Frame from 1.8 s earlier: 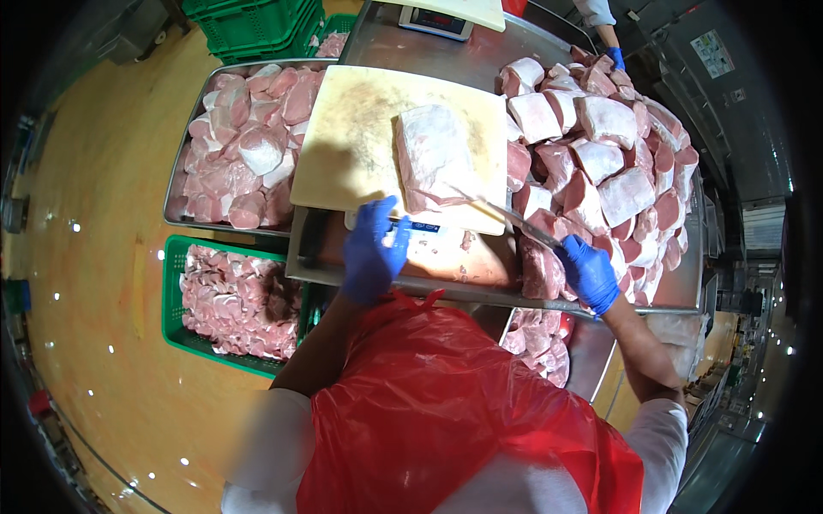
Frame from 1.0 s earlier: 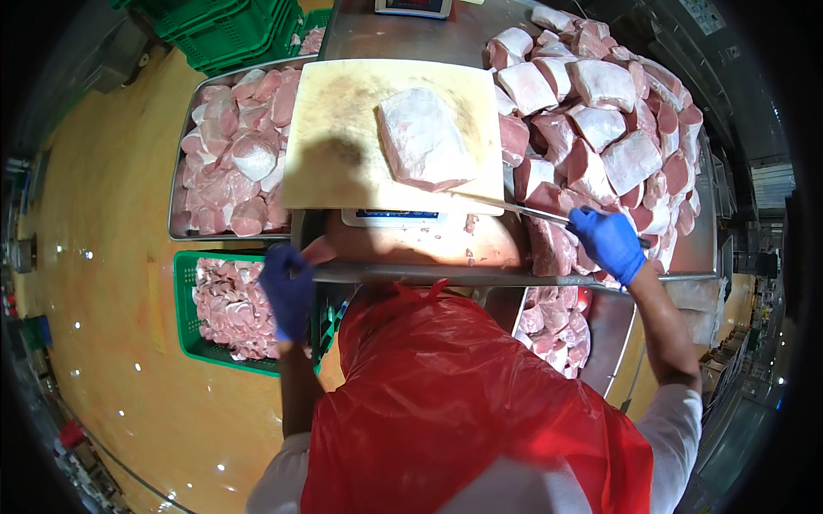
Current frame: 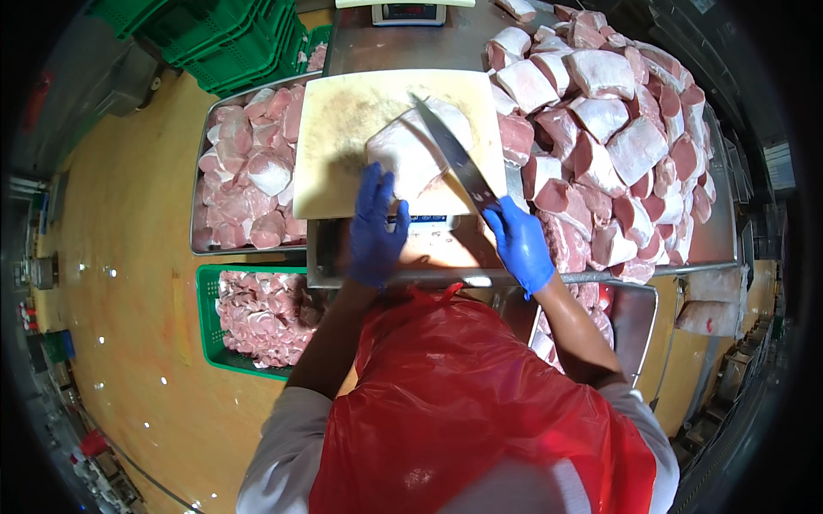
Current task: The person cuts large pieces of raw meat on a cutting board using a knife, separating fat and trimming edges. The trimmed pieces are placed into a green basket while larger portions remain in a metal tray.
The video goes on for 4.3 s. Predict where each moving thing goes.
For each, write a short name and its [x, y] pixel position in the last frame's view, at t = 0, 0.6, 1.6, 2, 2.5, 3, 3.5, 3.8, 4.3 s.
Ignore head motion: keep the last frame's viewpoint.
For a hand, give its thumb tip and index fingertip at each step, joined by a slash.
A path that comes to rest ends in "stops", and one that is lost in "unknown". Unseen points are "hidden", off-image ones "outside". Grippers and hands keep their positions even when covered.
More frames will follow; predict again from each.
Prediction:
large black-handled butcher knife: [463, 167] [479, 208] [498, 203] [458, 175] [419, 188] [442, 160] [448, 206] [522, 207] [533, 163]
flat pink pork trimming: hidden hidden hidden hidden hidden [377, 174] [346, 198] hidden hidden
left hand: [406, 202]/[394, 172] [345, 230]/[340, 216] [392, 221]/[387, 220] [264, 298]/[260, 292] [322, 200]/[321, 187] [379, 174]/[374, 173] [327, 206]/[323, 210] [271, 262]/[252, 248] [436, 177]/[458, 164]
right hand: [488, 212]/[493, 207] [520, 228]/[518, 217] [543, 222]/[533, 207] [493, 236]/[492, 217] [468, 226]/[464, 214] [486, 231]/[485, 218] [499, 243]/[494, 230] [543, 266]/[551, 247] [535, 226]/[545, 211]

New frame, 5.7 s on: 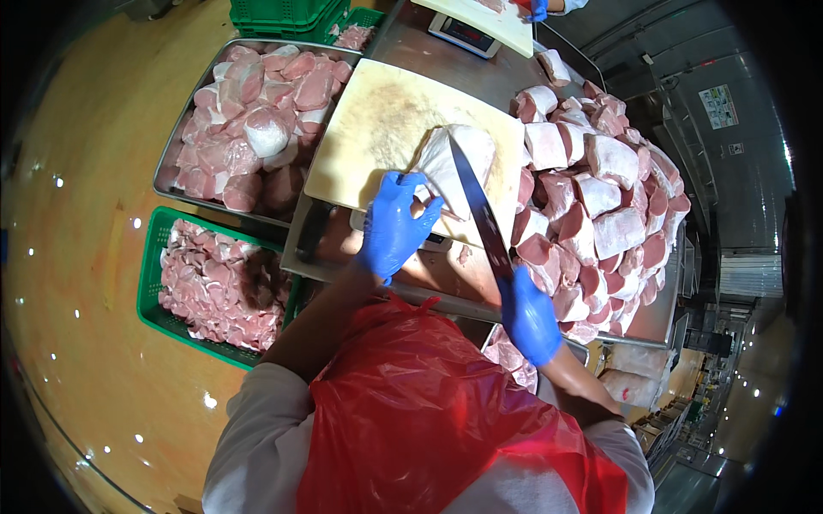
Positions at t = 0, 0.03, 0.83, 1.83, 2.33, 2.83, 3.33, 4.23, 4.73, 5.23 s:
large black-handled butcher knife: [481, 213] [473, 202] [443, 230] [506, 268] [593, 213] [442, 155] [440, 260] [445, 149] [458, 272] [425, 156]
small fatty pork trimming: hidden hidden [399, 191] [195, 250] hidden hidden hidden hidden hidden hidden
left hand: [418, 191]/[417, 181] [420, 191]/[419, 183] [396, 192]/[393, 188] [209, 261]/[203, 252] [440, 187]/[467, 133] [399, 168]/[394, 164] [344, 158]/[340, 155] [400, 235]/[403, 231] [382, 197]/[383, 197] [382, 193]/[378, 193]
right hand: [503, 287]/[509, 279] [496, 278]/[502, 269] [472, 280]/[474, 267] [513, 319]/[519, 309] [563, 243]/[563, 233] [445, 213]/[452, 201] [459, 304]/[460, 290] [444, 183]/[458, 175] [489, 321]/[489, 310] [436, 226]/[448, 211]

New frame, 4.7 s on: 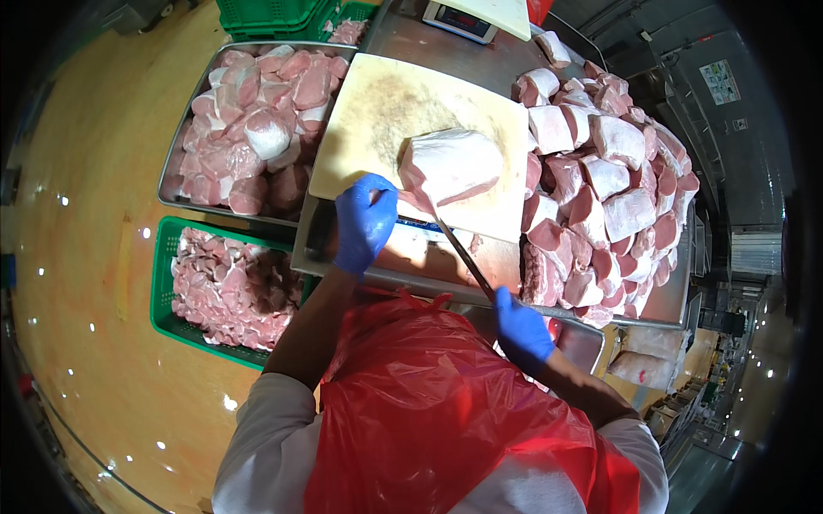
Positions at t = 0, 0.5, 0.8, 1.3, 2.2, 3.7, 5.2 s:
large black-handled butcher knife: [468, 262] [426, 147] [412, 180] [525, 227] [560, 213] [573, 329] [560, 211]
thick fat-capped pork loin piece: [453, 166] [453, 166] [453, 166] [453, 166] [426, 171] hidden [183, 183]
oblong fat-capped pork loin piece: [539, 211] [539, 211] [539, 211] [539, 211] hidden [537, 213] [423, 157]
long pork strip with fat: [409, 199] [400, 185] [393, 189] hidden hidden hidden hidden
left hand: [387, 192]/[387, 191] [386, 187]/[382, 188] [382, 185]/[377, 189] [201, 254]/[176, 229] [452, 184]/[451, 145] [541, 236]/[552, 228] [427, 218]/[458, 212]
right hand: [502, 309]/[501, 299] [443, 217]/[454, 201] [443, 237]/[445, 222] [523, 282]/[534, 268] [546, 257]/[551, 249] [556, 347]/[560, 349] [548, 252]/[554, 248]

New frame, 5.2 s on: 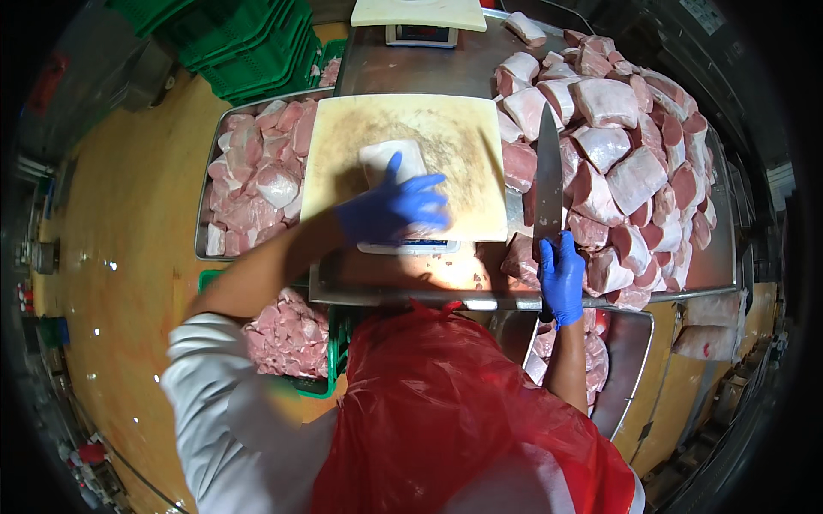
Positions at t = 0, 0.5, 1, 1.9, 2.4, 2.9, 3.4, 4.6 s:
large black-handled butcher knife: [549, 198] [532, 202] [368, 172] [361, 170] [355, 188] [510, 214] [447, 130] [414, 188]
pork end slice: hidden hidden hidden [357, 205] [351, 220] [248, 307] [261, 321] [261, 321]
left hand: [413, 236]/[439, 224] [399, 194]/[371, 152] [367, 217]/[353, 200] [364, 221]/[358, 219] [364, 219]/[355, 219] [260, 317]/[258, 308] [375, 196]/[366, 167] [367, 206]/[350, 196]
right hand: [546, 245]/[552, 239] [528, 244]/[535, 236] [401, 218]/[406, 209] [407, 213]/[408, 204] [400, 215]/[396, 204] [533, 258]/[535, 245] [440, 141]/[435, 140] [460, 248]/[459, 237]

